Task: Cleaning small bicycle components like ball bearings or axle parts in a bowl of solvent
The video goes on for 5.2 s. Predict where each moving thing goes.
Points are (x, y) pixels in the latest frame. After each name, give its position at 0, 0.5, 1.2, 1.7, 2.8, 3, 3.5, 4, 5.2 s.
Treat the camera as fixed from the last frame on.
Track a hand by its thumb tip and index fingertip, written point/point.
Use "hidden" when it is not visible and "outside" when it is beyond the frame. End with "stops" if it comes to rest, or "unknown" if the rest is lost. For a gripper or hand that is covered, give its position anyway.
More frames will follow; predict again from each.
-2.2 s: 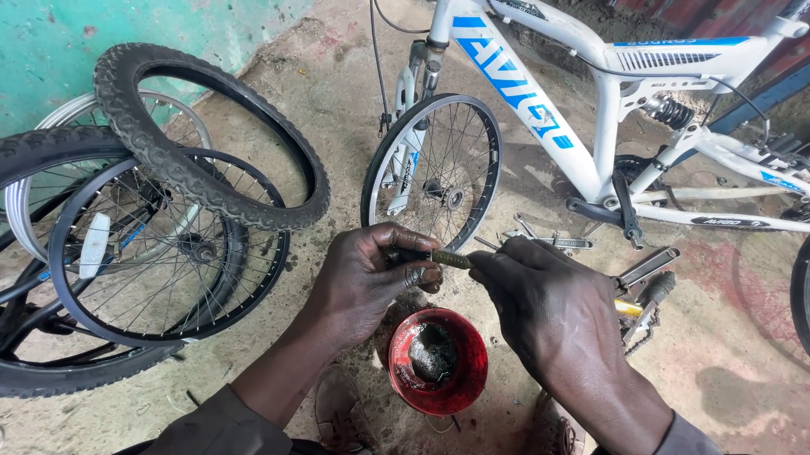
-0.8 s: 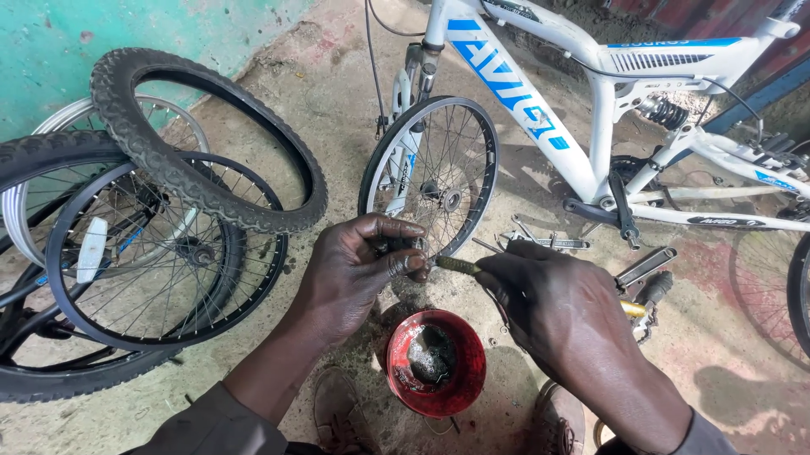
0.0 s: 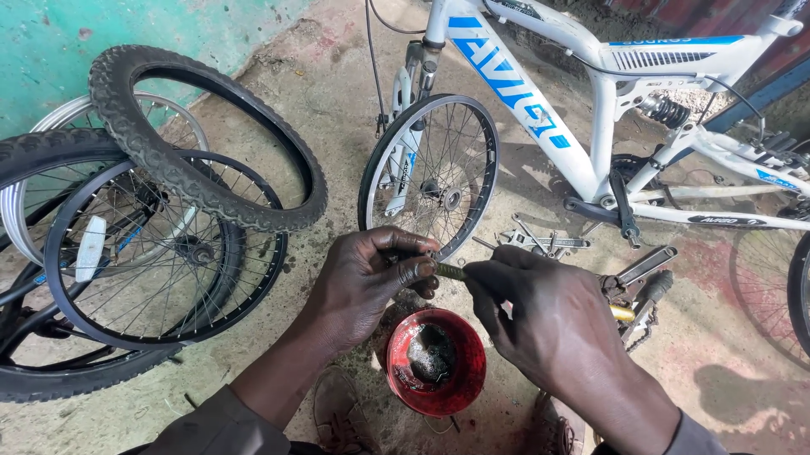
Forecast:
yellow toothbrush: (453, 272) (455, 264) (459, 273) (462, 287) (455, 263) (457, 271) stops
small greasy metal bicycle part: (410, 258) (411, 257) (418, 261) (425, 272) (412, 260) (411, 255) (409, 261) stops
left hand: (431, 264)/(432, 249) (434, 266)/(433, 253) (439, 277)/(442, 251) (439, 292)/(450, 261) (439, 279)/(423, 264) (433, 267)/(422, 255) (432, 278)/(426, 260) (435, 278)/(423, 261) (442, 278)/(433, 255)
right hand: (484, 285)/(472, 283) (485, 278)/(483, 287) (479, 282)/(475, 299) (482, 287)/(498, 321) (480, 279)/(469, 270) (483, 286)/(460, 279) (471, 284)/(462, 289) (481, 286)/(467, 282) (474, 285)/(470, 292)

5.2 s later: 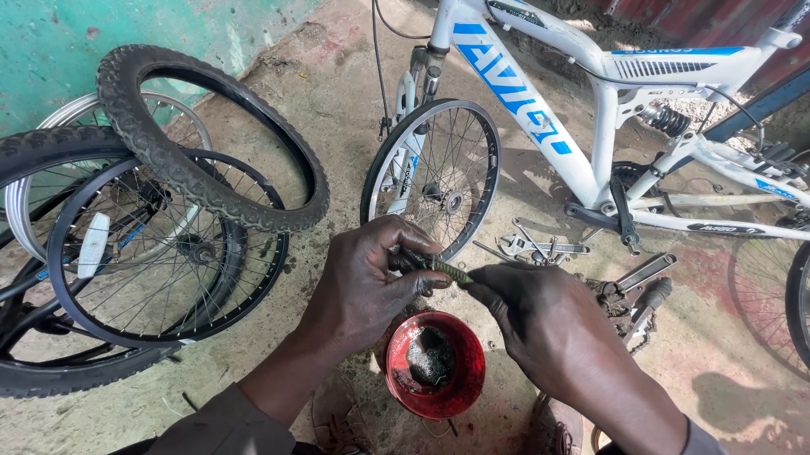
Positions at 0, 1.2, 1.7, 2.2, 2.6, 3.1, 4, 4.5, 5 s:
left hand: (444, 279)/(435, 257) (439, 280)/(433, 262) (441, 278)/(427, 264) (442, 278)/(437, 252) (443, 277)/(441, 250) (438, 271)/(435, 252) (440, 272)/(432, 255) (439, 268)/(439, 242) (440, 263)/(444, 248)
right hand: (475, 287)/(472, 294) (474, 287)/(483, 301) (470, 288)/(482, 306) (472, 288)/(462, 287) (473, 283)/(477, 295) (493, 287)/(481, 286) (481, 285)/(482, 296) (485, 289)/(477, 294) (486, 289)/(479, 285)

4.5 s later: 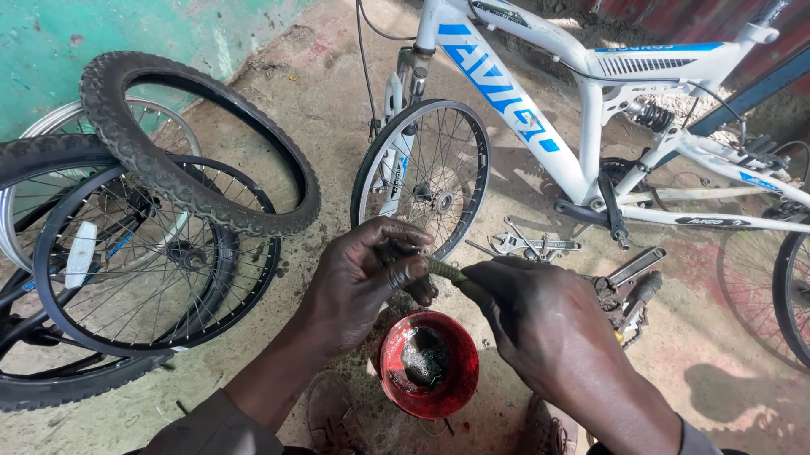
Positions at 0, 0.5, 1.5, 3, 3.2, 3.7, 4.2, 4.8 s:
left hand: (427, 268)/(427, 242) (428, 263)/(432, 248) (433, 278)/(435, 253) (432, 273)/(427, 253) stops
right hand: (472, 288)/(465, 294) (474, 288)/(467, 284) (476, 294)/(483, 310) (481, 287)/(477, 289) (485, 286)/(474, 272) (491, 284)/(454, 263) (491, 289)/(460, 277) (489, 286)/(459, 275)

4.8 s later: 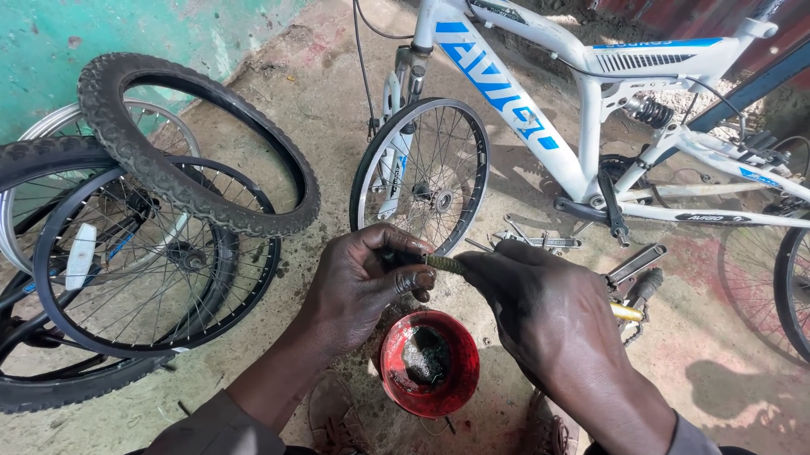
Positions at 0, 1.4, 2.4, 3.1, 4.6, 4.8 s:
yellow toothbrush: (447, 264) (472, 259) (439, 258) (444, 273) (439, 273) (596, 306)
left hand: (429, 271)/(420, 255) (429, 271)/(415, 245) (439, 274)/(424, 254) (440, 282)/(439, 257) (434, 278)/(438, 259) (428, 276)/(432, 262)
right hand: (485, 283)/(455, 273) (492, 270)/(478, 262) (475, 275)/(452, 261) (458, 279)/(454, 282) (464, 281)/(452, 281) (462, 284)/(439, 275)

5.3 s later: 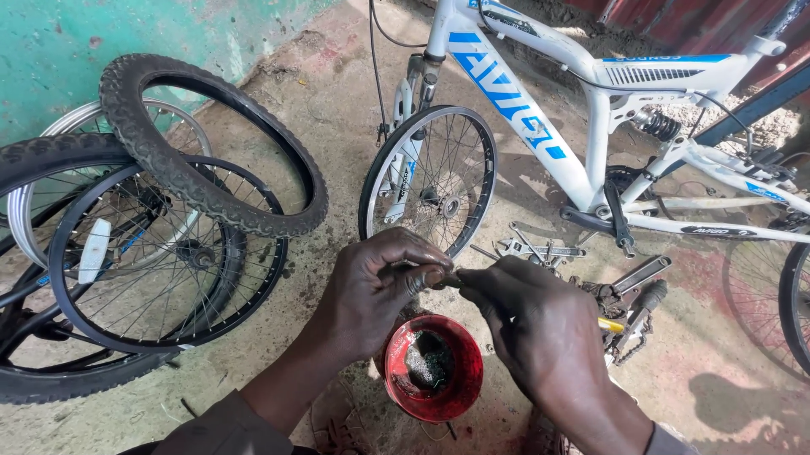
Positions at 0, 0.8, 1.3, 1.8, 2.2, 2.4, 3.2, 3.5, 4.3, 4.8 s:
yellow toothbrush: (607, 325) (449, 286) (616, 314) (452, 277) (449, 272) (455, 277) (453, 277) (449, 273) (501, 245) (505, 246)
small greasy metal bicycle part: (430, 272) (416, 276) (422, 268) (420, 270) (415, 265) (419, 268) (425, 274) (413, 266) (424, 334) hidden
left hand: (445, 279)/(446, 267) (439, 291)/(449, 269) (440, 279)/(443, 275) (441, 277)/(438, 267) (440, 279)/(441, 265) (432, 281)/(438, 267) (440, 288)/(437, 265) (445, 288)/(439, 258) (424, 332)/(427, 321) (414, 357)/(415, 359)
right hand: (476, 289)/(455, 279) (464, 295)/(470, 317) (474, 294)/(455, 274) (477, 287)/(460, 278) (478, 288)/(462, 280) (475, 289)/(470, 294) (478, 291)/(465, 277) (472, 284)/(468, 292) (519, 254)/(529, 282) (522, 255)/(539, 282)

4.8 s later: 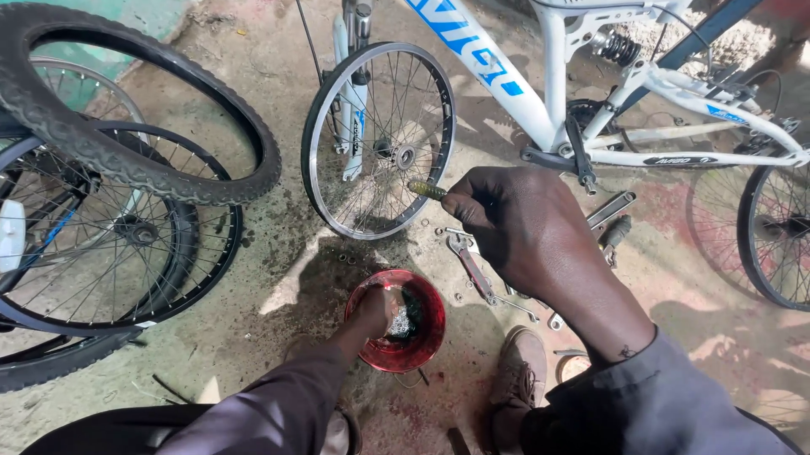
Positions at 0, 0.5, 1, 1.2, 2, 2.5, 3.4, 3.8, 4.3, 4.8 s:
yellow toothbrush: (430, 191) (422, 202) (420, 204) (417, 205) (417, 210) (433, 265) (409, 279) (390, 276) (408, 260) (373, 283)
small greasy metal bicycle part: hidden hidden hidden hidden (409, 313) (402, 291) (372, 285) (355, 279) (342, 278) (352, 281)
left hand: (384, 314)/(385, 315) (381, 323)/(384, 326) (396, 333)/(400, 330) (405, 335)/(407, 331) (410, 316)/(410, 313) (414, 296)/(410, 288) (390, 295)/(397, 293) (381, 281)/(375, 287) (367, 283)/(363, 284) (367, 287)/(367, 287)
right hand: (449, 199)/(469, 227) (442, 206)/(458, 232) (434, 210)/(457, 231) (433, 208)/(456, 230) (431, 213)/(457, 243) (470, 256)/(469, 260) (462, 278)/(455, 267) (418, 263)/(423, 274) (422, 262)/(428, 269) (396, 274)/(408, 286)

